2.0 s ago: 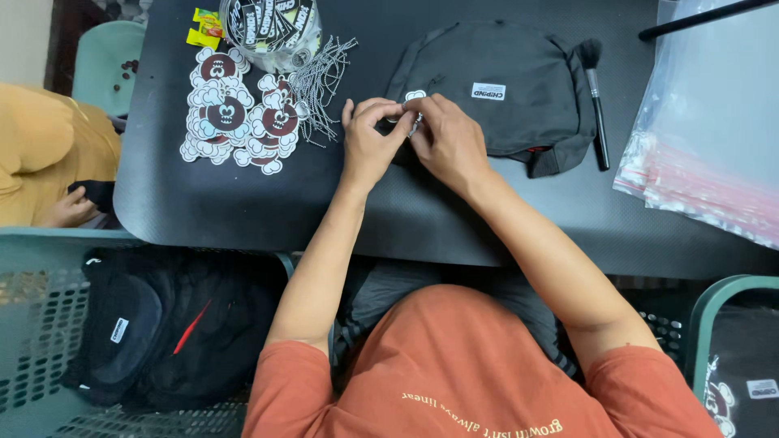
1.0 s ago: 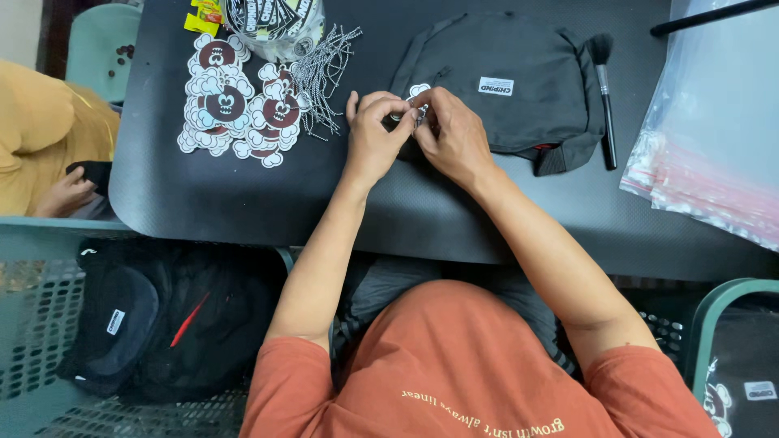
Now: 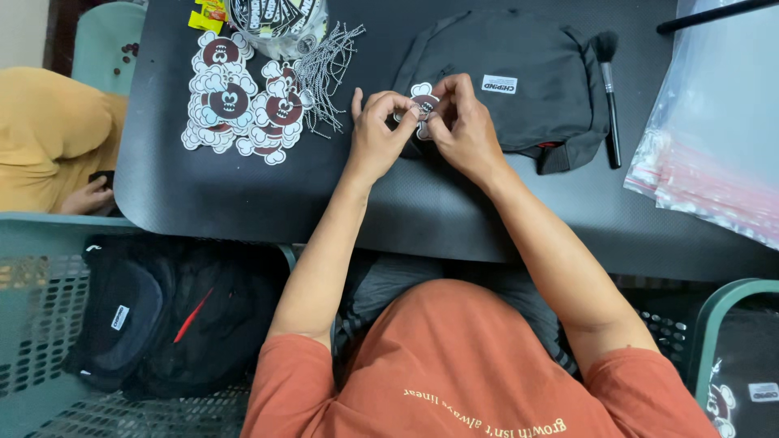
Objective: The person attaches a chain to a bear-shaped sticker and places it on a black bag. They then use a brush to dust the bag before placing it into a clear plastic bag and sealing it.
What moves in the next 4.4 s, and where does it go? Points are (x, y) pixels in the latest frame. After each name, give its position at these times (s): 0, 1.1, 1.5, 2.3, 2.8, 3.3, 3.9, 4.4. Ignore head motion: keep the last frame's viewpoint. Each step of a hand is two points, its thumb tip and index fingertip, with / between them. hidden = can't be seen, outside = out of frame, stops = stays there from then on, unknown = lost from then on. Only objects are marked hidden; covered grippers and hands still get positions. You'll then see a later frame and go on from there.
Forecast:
right hand: (436, 119)/(439, 97) (420, 112)/(424, 110) (426, 108)/(427, 109) (423, 112)/(420, 106) (426, 109)/(426, 107) stops

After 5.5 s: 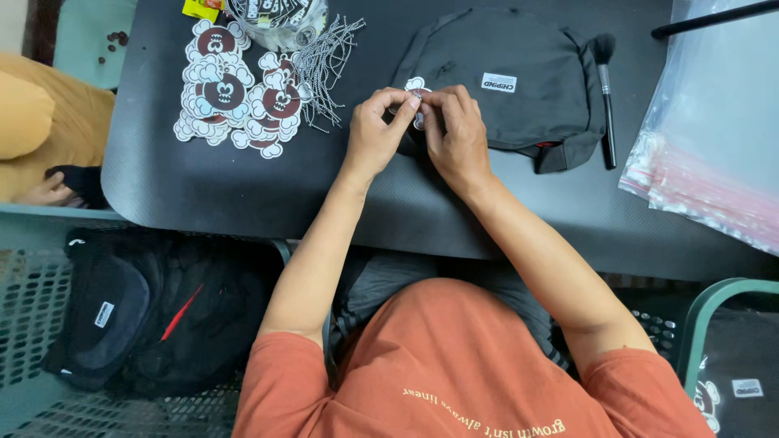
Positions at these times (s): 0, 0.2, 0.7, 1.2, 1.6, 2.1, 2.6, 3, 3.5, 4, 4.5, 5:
bear-shaped sticker tag with chain: (416, 99) (417, 99) (419, 99) (420, 101) (420, 102) (420, 102) (419, 102) (418, 104) (418, 104) (420, 107) (418, 110) (420, 114)
left hand: (418, 100)/(417, 100) (415, 100)/(417, 100) (425, 105)/(421, 107) (425, 110)/(422, 108) (427, 115)/(423, 113) (427, 117)/(426, 115) (424, 119)/(423, 115) (426, 117)/(425, 114) (423, 115)/(427, 113) (428, 110)/(427, 112) stops
right hand: (423, 104)/(423, 99) (420, 106)/(422, 100) (429, 106)/(431, 104) (432, 107)/(437, 105) (436, 109)/(441, 108) (439, 112)/(444, 111) (439, 112)/(444, 110) (439, 112)/(443, 112) (441, 113)/(446, 112) (438, 107)/(441, 112) (442, 112)/(447, 112) (442, 114)/(450, 112)

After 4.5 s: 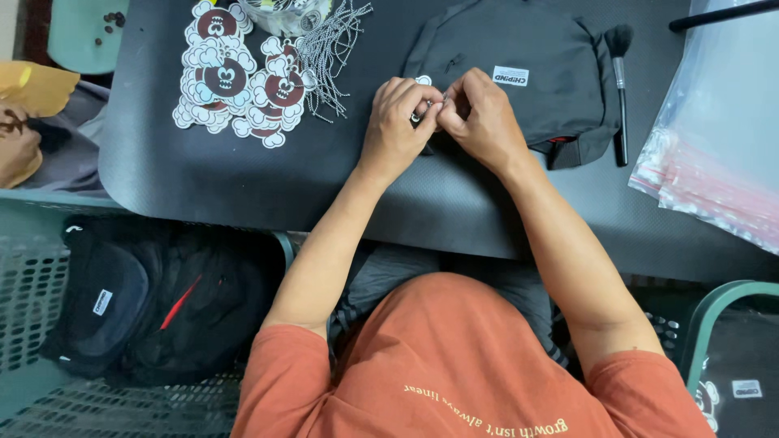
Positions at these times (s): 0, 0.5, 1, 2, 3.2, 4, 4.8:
bear-shaped sticker tag with chain: (426, 101) (428, 106) (428, 107) (435, 110) (431, 110) (432, 114) (457, 83)
left hand: (436, 104)/(437, 104) (440, 102)/(438, 106) (439, 104)/(438, 106) (438, 98)/(438, 96) (444, 101)/(436, 101) (455, 128)/(440, 86) (485, 119)/(467, 34)
right hand: (451, 103)/(456, 103) (450, 105)/(459, 104) (453, 100)/(458, 103) (454, 100)/(456, 102) (576, 138)/(602, 121) (571, 138)/(605, 114) (576, 135)/(613, 108)

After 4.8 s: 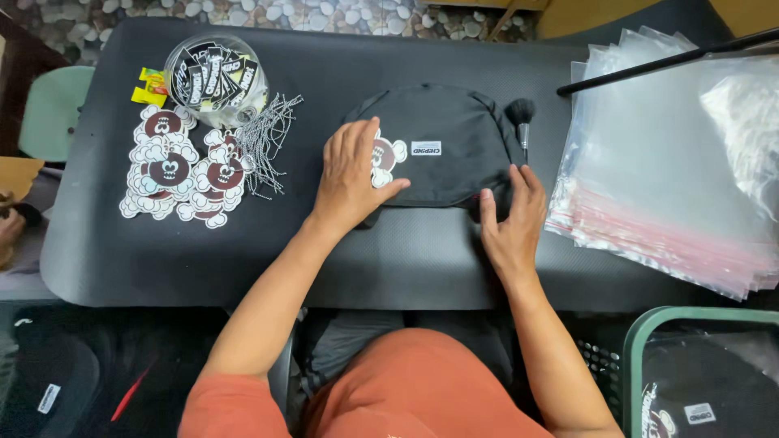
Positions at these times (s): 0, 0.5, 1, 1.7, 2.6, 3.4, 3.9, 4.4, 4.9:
bear-shaped sticker tag with chain: (381, 156) (363, 162) stops
black makeup brush: (523, 137) (523, 137) (541, 147) (456, 117) (532, 126) (496, 143) (482, 120) (435, 101) (483, 125)
left hand: (406, 185)/(375, 120) (377, 197)/(351, 154) (372, 193)/(352, 160) stops
right hand: (486, 193)/(511, 168) (508, 214)/(524, 178) (565, 184)/(571, 168) (472, 146)/(476, 131) (566, 137)/(563, 129) (502, 134)/(512, 134) (488, 127)/(494, 122) (433, 119)/(436, 103) (485, 125)/(497, 124)

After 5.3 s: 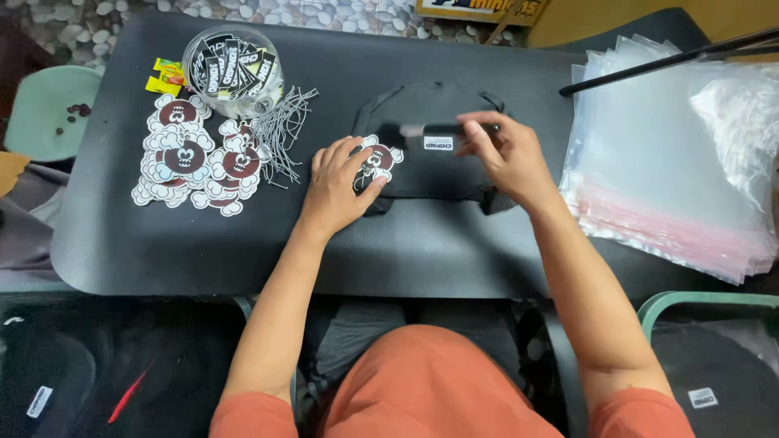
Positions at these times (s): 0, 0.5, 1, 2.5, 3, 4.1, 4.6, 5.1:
black zippered bag with white label: (438, 144) (438, 144) (438, 144) (419, 181) (437, 196) (442, 197) stops
black makeup brush: (436, 130) (543, 117) (549, 133) (488, 147) (508, 132) (520, 153) (484, 230) (443, 252)
left hand: (386, 181)/(370, 152) (387, 181)/(369, 152) (397, 196)/(376, 155) (400, 207)/(402, 207) (396, 213)/(408, 204) (390, 212)/(403, 197) (381, 211)/(391, 198) (384, 210)/(395, 196)
right hand: (470, 129)/(461, 124) (561, 128)/(560, 113) (522, 164)/(536, 156) (516, 154)/(506, 141) (523, 137)/(518, 126) (514, 147)/(525, 150) (488, 214)/(489, 222) (457, 238)/(451, 249)

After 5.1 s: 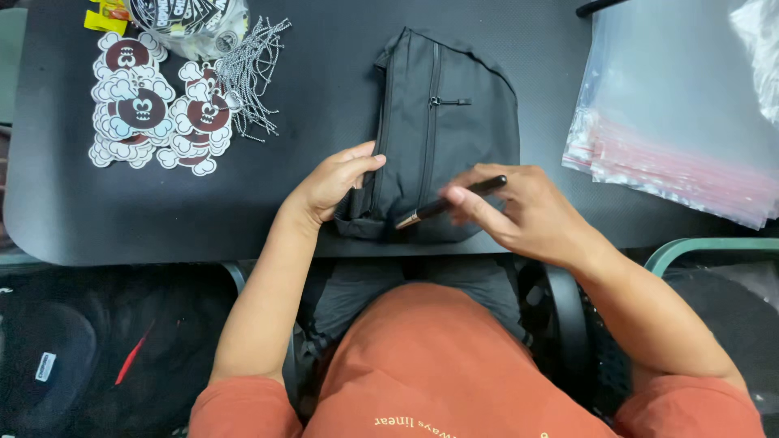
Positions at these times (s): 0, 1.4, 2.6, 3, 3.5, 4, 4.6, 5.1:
black zippered bag with white label: (438, 137) (432, 141) (430, 141) (433, 142) (438, 149) outside (430, 162) (430, 166)
black makeup brush: (438, 207) (469, 117) (486, 153) (550, 159) (543, 155) (655, 96) (571, 160) (447, 79)
left hand: (375, 161)/(386, 144) (380, 162)/(392, 145) (378, 160)/(385, 145) (376, 161)/(384, 147) (401, 169)/(413, 143) (409, 67)/(420, 54) (380, 116)/(394, 118) (387, 146)/(393, 123)
right hand: (453, 190)/(447, 203) (481, 126)/(472, 115) (504, 124)/(498, 141) (537, 99)/(535, 127) (498, 113)/(512, 107) (641, 39)/outside (550, 171)/(530, 158) (449, 98)/(443, 75)

